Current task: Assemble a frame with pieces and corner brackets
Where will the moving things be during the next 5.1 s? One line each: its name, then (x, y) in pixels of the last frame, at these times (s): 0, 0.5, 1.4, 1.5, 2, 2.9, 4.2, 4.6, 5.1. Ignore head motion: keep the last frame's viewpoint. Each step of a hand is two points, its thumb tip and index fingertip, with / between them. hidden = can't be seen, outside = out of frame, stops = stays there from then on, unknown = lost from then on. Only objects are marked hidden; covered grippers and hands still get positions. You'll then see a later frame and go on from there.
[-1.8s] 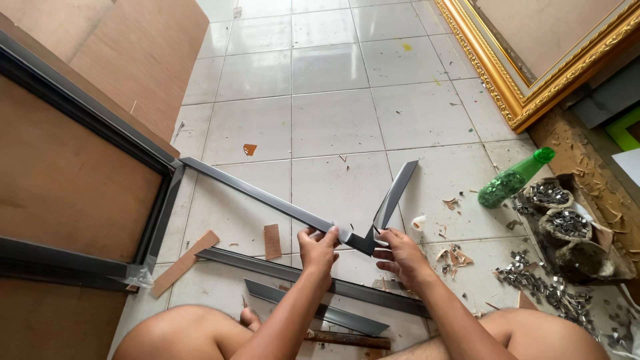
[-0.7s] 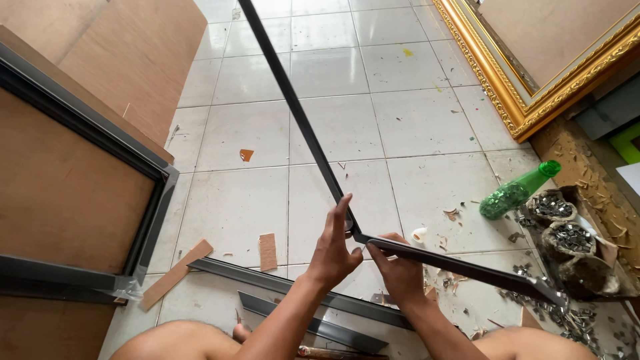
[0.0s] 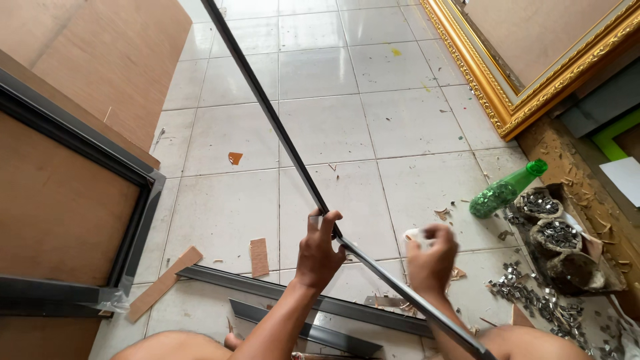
L-shaped black frame section: (290, 150) (312, 151) (323, 149) (325, 148) (325, 150) (328, 148) (314, 155) (311, 155) (267, 169)
small white glue bottle: (415, 237) (372, 245) (365, 245) (366, 246) (364, 246) (363, 245) (369, 245) (372, 243) (376, 245)
right hand: (418, 243)/(424, 234) (364, 250)/(363, 244) (359, 250)/(356, 243) (360, 251)/(356, 244) (360, 251)/(356, 247) (359, 249)/(357, 249) (364, 249)/(362, 238) stops

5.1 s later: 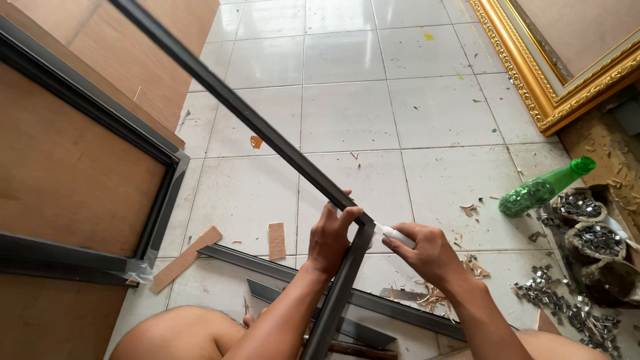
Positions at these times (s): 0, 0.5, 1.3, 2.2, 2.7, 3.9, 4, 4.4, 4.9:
L-shaped black frame section: (290, 153) (283, 159) (284, 157) (285, 158) (284, 158) (303, 160) (294, 155) (293, 137) (313, 170)
small white glue bottle: (397, 236) (396, 231) (398, 231) (399, 231) (423, 218) (434, 229) stops
left hand: (363, 232)/(359, 212) (377, 237)/(358, 211) (378, 238)/(359, 212) (377, 237)/(361, 213) (372, 232)/(361, 213) (375, 236)/(371, 221) (385, 242)/(363, 218) (365, 238)/(358, 207) (348, 204)/(345, 204)
right hand: (385, 238)/(384, 232) (383, 235)/(383, 233) (386, 234)/(387, 237) (388, 232)/(387, 236) (414, 212)/(413, 214) (404, 222)/(405, 223) (402, 232)/(409, 222) (371, 242)/(364, 229) (429, 197)/(396, 195)

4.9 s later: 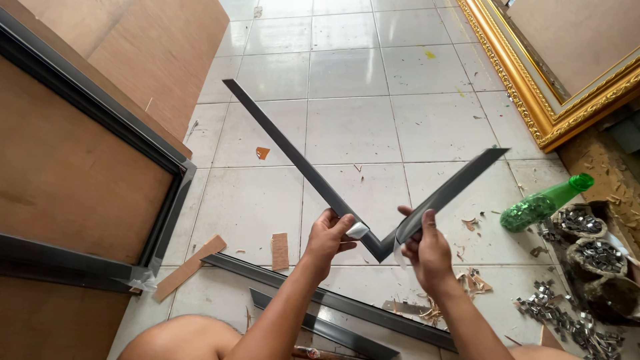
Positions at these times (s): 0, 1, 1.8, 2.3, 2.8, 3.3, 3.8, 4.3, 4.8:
L-shaped black frame section: (318, 182) (318, 197) stops
long black frame piece: (326, 298) (326, 298) (343, 327) (333, 301) (299, 174) (346, 240) (320, 221) (309, 211) (302, 213)
left hand: (352, 216)/(349, 216) (351, 302)/(362, 287) (323, 327)/(345, 286) (311, 254)/(269, 265) (318, 168)/(313, 154) (326, 229)/(353, 225) (351, 276)/(374, 245) (351, 254)/(351, 229) (376, 265)/(383, 271)
right hand: (432, 211)/(399, 208) (381, 282)/(380, 265) (399, 331)/(388, 309) (390, 315)/(380, 292) (380, 282)/(380, 253) (445, 274)/(429, 247) (392, 254)/(379, 259) (432, 256)/(393, 248) (419, 251)/(378, 246)

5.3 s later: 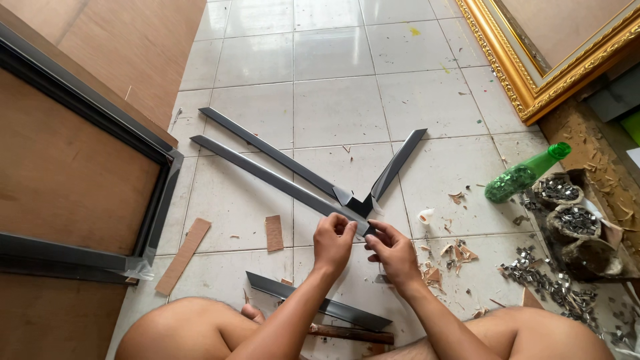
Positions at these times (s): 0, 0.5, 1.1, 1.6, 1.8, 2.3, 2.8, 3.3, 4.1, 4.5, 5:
short black frame piece: (328, 307) (328, 307) (332, 283) (328, 234) (326, 228) (324, 227) (342, 226) (407, 182) (410, 189) stops
left hand: (354, 223)/(348, 228) (334, 213)/(329, 213) (326, 249)/(321, 240) (340, 231)/(342, 222) (335, 224)/(336, 216) (335, 225)/(335, 217) (352, 224)/(351, 217) (377, 229)/(372, 211) (376, 254)/(375, 236) stops
right hand: (365, 237)/(368, 222) (370, 243)/(380, 224) (338, 300)/(344, 284) (362, 279)/(351, 257) (372, 286)/(358, 263) (363, 275)/(367, 250) (372, 263)/(374, 245) (400, 227)/(400, 221) (396, 230)/(405, 229) (391, 234)/(393, 253) (389, 236)/(390, 253)

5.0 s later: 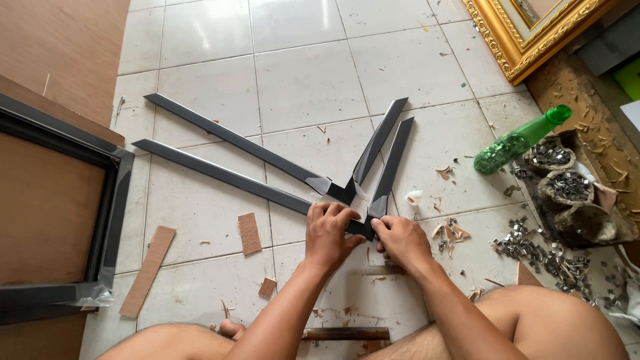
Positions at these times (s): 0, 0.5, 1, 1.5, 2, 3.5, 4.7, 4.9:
small white glue bottle: (412, 200) (412, 200) (412, 200) (412, 200) (412, 200) (383, 256) stops
left hand: (361, 240)/(358, 220) (359, 239)/(357, 222) (362, 240)/(361, 223) (362, 239)/(374, 219) (362, 240)/(374, 234) stops
right hand: (374, 223)/(375, 242) (372, 222)/(373, 244) (373, 221)/(373, 241) (376, 230)/(377, 247) (412, 211)/(440, 187) (383, 264)/(392, 268) stops

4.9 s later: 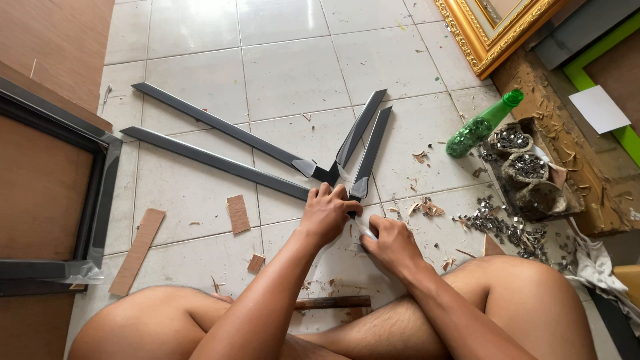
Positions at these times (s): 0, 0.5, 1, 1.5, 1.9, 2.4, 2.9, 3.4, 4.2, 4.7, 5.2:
long black frame piece: (241, 171) (241, 170) (241, 170) (241, 170) (241, 169) (242, 170) (245, 166) (256, 154) stops
short black frame piece: (369, 158) (370, 158) (371, 157) (370, 156) (370, 156) (370, 155) (372, 156) (382, 154) stops
small white glue bottle: (365, 231) (384, 216) (394, 182) stops
left hand: (348, 219)/(356, 216) (348, 219)/(355, 216) (350, 220)/(356, 216) (347, 218)/(355, 213) (347, 218)/(358, 212) (347, 218)/(357, 214) (347, 214)/(356, 217) (350, 208)/(354, 215) (336, 215)/(341, 199) stops
right hand: (362, 236)/(373, 241) (380, 221)/(387, 227) (389, 186)/(396, 173) (352, 220)/(369, 216) (356, 218)/(368, 216) (360, 223)/(371, 218) (366, 219)/(369, 211) (368, 220)/(369, 213) (366, 213)/(363, 212) (356, 206)/(354, 219) (366, 202)/(359, 215)

